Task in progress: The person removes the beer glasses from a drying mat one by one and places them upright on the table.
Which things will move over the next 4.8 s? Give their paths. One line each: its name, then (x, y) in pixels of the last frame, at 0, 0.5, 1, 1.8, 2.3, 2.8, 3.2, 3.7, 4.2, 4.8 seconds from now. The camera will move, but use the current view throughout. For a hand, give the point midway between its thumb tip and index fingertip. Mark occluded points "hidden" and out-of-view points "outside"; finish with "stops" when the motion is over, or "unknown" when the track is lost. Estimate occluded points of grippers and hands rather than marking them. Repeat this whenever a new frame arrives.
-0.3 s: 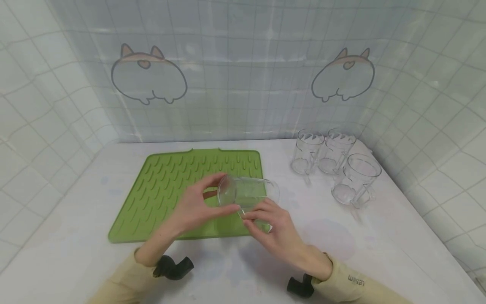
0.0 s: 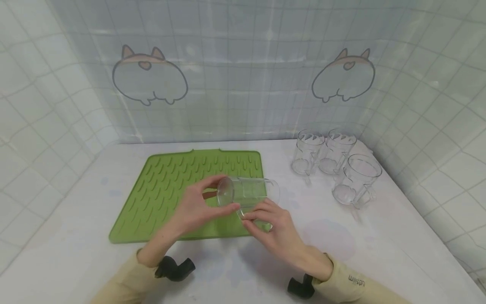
clear glass beer mug: (248, 193) (243, 188) (235, 180) (237, 179) (236, 181) (239, 184) (242, 185) (242, 185) (244, 184) (247, 182)
left hand: (226, 193) (217, 187) (206, 179) (208, 184) (212, 192) (218, 200) (223, 203) (223, 202) (210, 190) (160, 166)
right hand: (236, 224) (241, 214) (254, 196) (253, 200) (253, 196) (249, 199) (244, 204) (243, 206) (245, 204) (246, 201)

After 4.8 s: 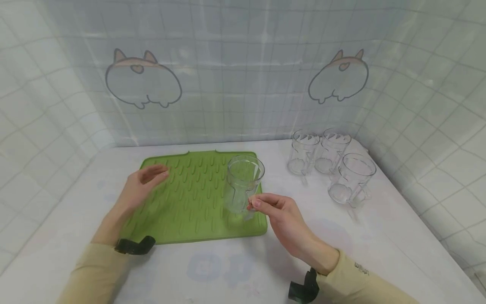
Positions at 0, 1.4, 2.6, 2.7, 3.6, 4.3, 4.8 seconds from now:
clear glass beer mug: (244, 185) (247, 184) (280, 183) (283, 184) (299, 184) (308, 185) (313, 184)
left hand: (156, 169) (118, 188) stops
right hand: (243, 204) (247, 200) (280, 199) (283, 199) (299, 200) (309, 199) (314, 198)

